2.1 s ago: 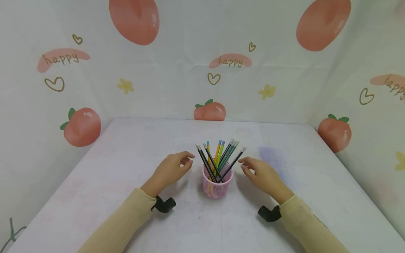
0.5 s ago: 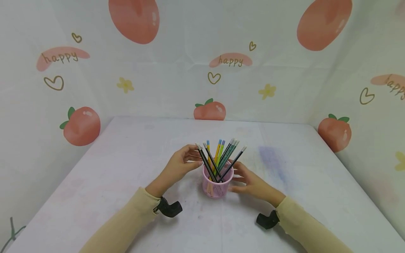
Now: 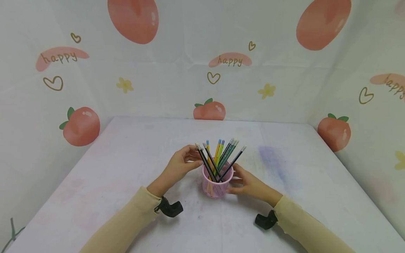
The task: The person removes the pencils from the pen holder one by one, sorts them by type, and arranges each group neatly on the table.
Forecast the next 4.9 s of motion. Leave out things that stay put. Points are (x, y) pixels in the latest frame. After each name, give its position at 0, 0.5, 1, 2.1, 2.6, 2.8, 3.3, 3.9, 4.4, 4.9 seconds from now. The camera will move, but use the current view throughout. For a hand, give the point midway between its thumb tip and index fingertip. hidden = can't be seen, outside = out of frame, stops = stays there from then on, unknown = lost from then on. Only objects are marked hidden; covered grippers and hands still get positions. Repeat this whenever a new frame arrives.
black pencil: (206, 166) (206, 166) (206, 166) (206, 166) (206, 166) (206, 165) (202, 157) (182, 130) (182, 151) (185, 169)
left hand: (201, 158) (201, 159) (201, 160) (202, 160) (202, 160) (201, 159) (196, 150) (173, 117) (178, 131) (184, 153)

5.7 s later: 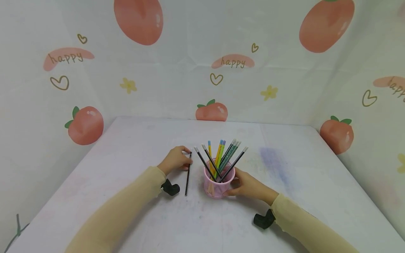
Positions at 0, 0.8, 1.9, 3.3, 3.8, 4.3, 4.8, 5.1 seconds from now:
left hand: (189, 159) (189, 159) (189, 158) (192, 144) (199, 157) (203, 162) stops

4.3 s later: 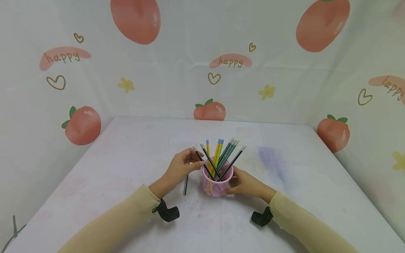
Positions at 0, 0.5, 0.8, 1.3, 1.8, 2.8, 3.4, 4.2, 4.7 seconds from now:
black pencil: (206, 167) (206, 167) (205, 165) (201, 154) (187, 136) (179, 158) (180, 171) stops
left hand: (201, 161) (201, 162) (200, 159) (195, 146) (177, 122) (177, 141) (180, 156) (181, 159) (181, 159)

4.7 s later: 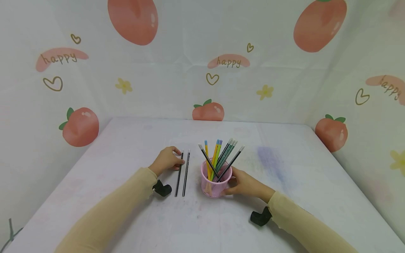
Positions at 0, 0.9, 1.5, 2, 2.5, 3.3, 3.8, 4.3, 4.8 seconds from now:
left hand: (180, 160) (180, 160) (179, 158) (180, 149) (188, 144) (200, 156) (205, 159) (206, 160) (204, 153)

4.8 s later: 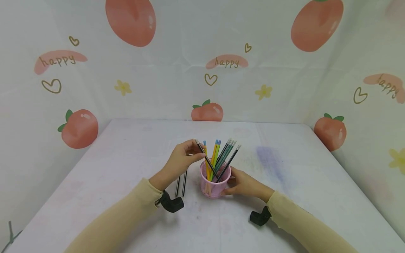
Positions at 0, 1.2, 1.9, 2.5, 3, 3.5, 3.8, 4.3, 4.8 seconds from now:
black pencil: (208, 161) (181, 139) (173, 163) (172, 174) (172, 175) (173, 174) (172, 175) (171, 175) (170, 180)
left hand: (203, 153) (175, 122) (172, 146) (172, 158) stops

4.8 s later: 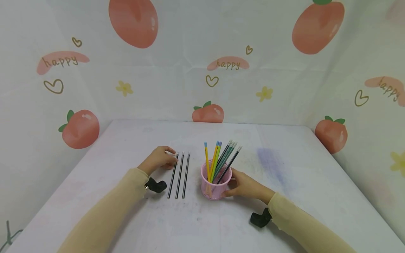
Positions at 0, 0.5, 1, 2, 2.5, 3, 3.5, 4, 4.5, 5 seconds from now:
bunch of yellow pencils: (213, 165) (213, 165) (213, 165) (213, 165) (213, 166) (217, 169) (223, 170) stops
left hand: (174, 158) (179, 143) (191, 142) (210, 152) (212, 151) (217, 158) (220, 168) (213, 154) (216, 153) (221, 158)

